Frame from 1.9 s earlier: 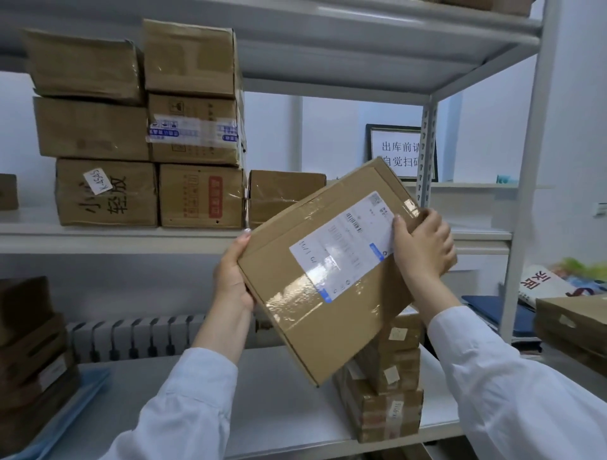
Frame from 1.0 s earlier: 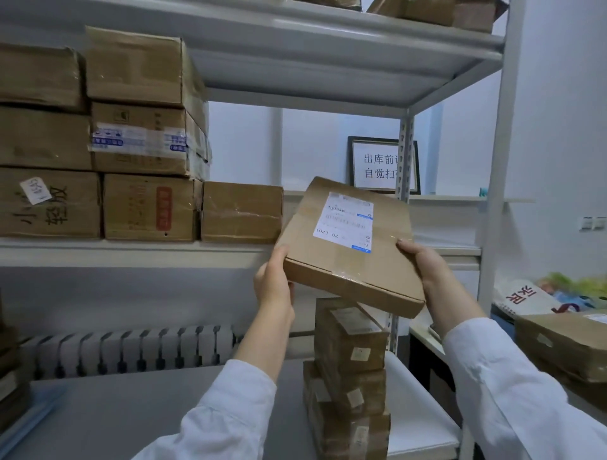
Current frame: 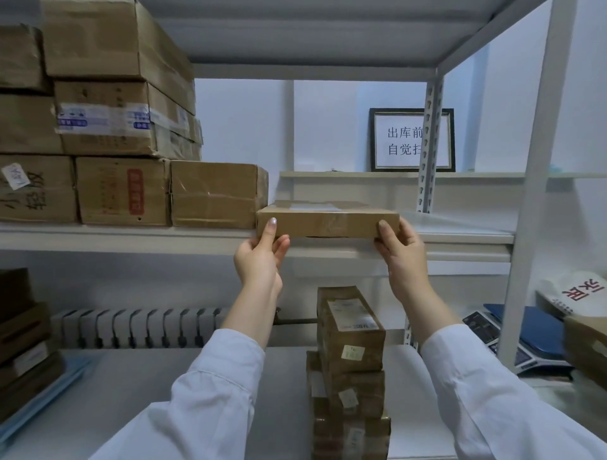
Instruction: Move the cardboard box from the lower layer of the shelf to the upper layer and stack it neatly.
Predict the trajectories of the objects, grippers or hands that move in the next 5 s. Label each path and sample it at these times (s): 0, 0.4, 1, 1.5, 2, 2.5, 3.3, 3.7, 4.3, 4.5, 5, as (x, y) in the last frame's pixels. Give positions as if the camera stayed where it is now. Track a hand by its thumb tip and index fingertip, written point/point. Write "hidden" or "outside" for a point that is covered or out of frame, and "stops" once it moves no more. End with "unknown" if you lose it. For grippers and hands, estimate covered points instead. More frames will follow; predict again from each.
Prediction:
small cardboard box with yellowish sticker: (349, 328) (349, 328) (350, 327) (321, 321) (309, 323) (278, 318) (208, 338) (113, 347) (92, 155) (114, 103) (144, 54)
small cardboard box with white label and sticker: (354, 392) (354, 392) (354, 392) (354, 392) (350, 373) (335, 346) (286, 336) (234, 333) (229, 201) (238, 163) (275, 113)
left hand: (274, 219)/(270, 232) (288, 296)/(295, 297) (344, 314)/(356, 339) (303, 325)/(317, 330) (285, 334)/(312, 337) (254, 344)/(285, 334) (183, 379)/(218, 355) (75, 420)/(143, 361) (38, 234)/(122, 206) (63, 170)/(135, 161) (92, 75)/(142, 80)
right hand: (379, 222)/(383, 211) (375, 288)/(371, 289) (371, 320)/(368, 329) (374, 331)/(372, 337) (360, 345)/(352, 362) (345, 336)/(343, 348) (316, 322)/(308, 339) (266, 321)/(252, 335) (269, 221)/(247, 218) (281, 182)/(259, 178) (308, 126)/(290, 120)

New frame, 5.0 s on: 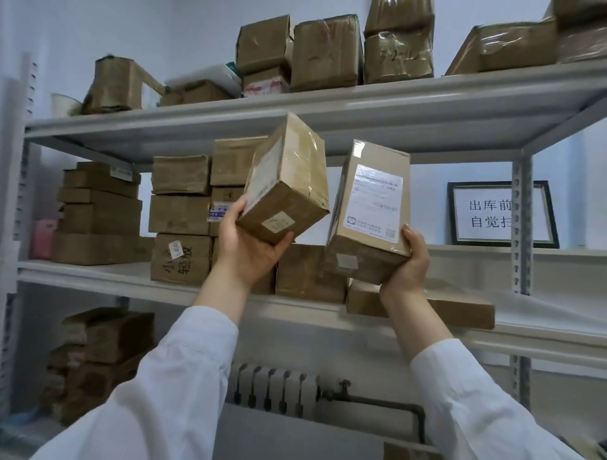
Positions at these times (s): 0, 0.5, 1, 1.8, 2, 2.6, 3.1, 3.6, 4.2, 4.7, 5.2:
small cardboard box with yellowish sticker: (285, 182) (300, 207) (313, 221) (305, 222) stops
small cardboard box with white label and sticker: (370, 212) (381, 216) (391, 217) (358, 182) (347, 173) (307, 154) (303, 170) (300, 170) stops
left hand: (252, 197)/(278, 196) (272, 192)/(295, 208) (301, 196)/(286, 220) (300, 189)/(298, 174) (314, 178)/(312, 165) (284, 168)/(279, 157) (276, 183)/(274, 172) (278, 192)/(270, 177) (281, 215)/(282, 208) (320, 271)/(328, 272) (352, 350)/(362, 350)
right hand: (400, 226)/(386, 222) (422, 218)/(401, 210) (432, 218)/(410, 213) (397, 161)/(368, 170) (382, 145)/(349, 162) (313, 166)/(316, 167) (311, 181)/(311, 182) (310, 180)/(318, 179) (322, 220)/(312, 227) (332, 293)/(320, 298) (392, 384)/(384, 381)

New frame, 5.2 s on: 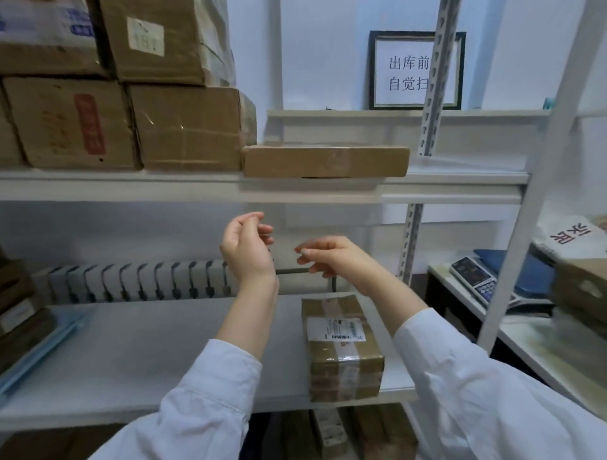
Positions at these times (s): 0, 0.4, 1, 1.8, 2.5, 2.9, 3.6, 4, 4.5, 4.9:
cardboard box with red-printed tape: (341, 346) (343, 340) (339, 340) (288, 303) (194, 270) (103, 217) hidden outside (291, 3) (297, 56)
left hand: (253, 220)/(263, 217) (305, 294)/(303, 300) (325, 328)/(326, 336) (230, 289)/(245, 296) (126, 222)/(147, 258) outside/(14, 162) unknown
right hand: (301, 248)/(293, 248) (340, 301)/(344, 309) (353, 324)/(359, 332) (325, 263)/(346, 269) (263, 221)/(279, 248) (238, 188)/(252, 212) outside/(300, 5) outside (384, 16)/(335, 40) (367, 55)/(345, 85)

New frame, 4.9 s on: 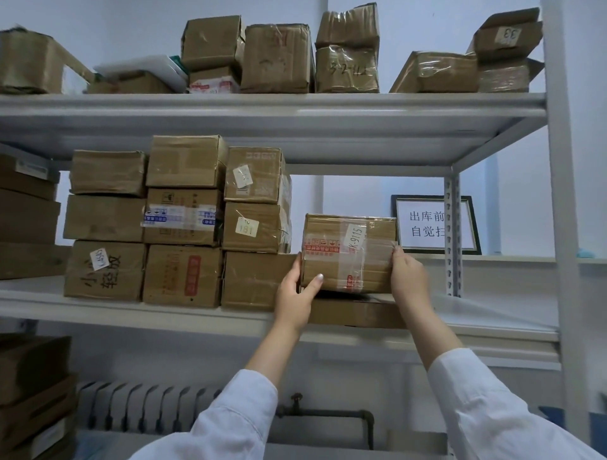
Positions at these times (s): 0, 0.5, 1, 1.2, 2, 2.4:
left hand: (322, 273)/(305, 251) (307, 285)/(299, 265) (328, 300)/(298, 268) (327, 298)/(299, 267) (319, 294)/(300, 269) (290, 285)/(283, 269)
right hand: (394, 244)/(379, 258) (368, 258)/(387, 253) (368, 261)/(386, 256) (364, 265)/(386, 260) (374, 271)/(394, 270) (352, 263)/(391, 249)

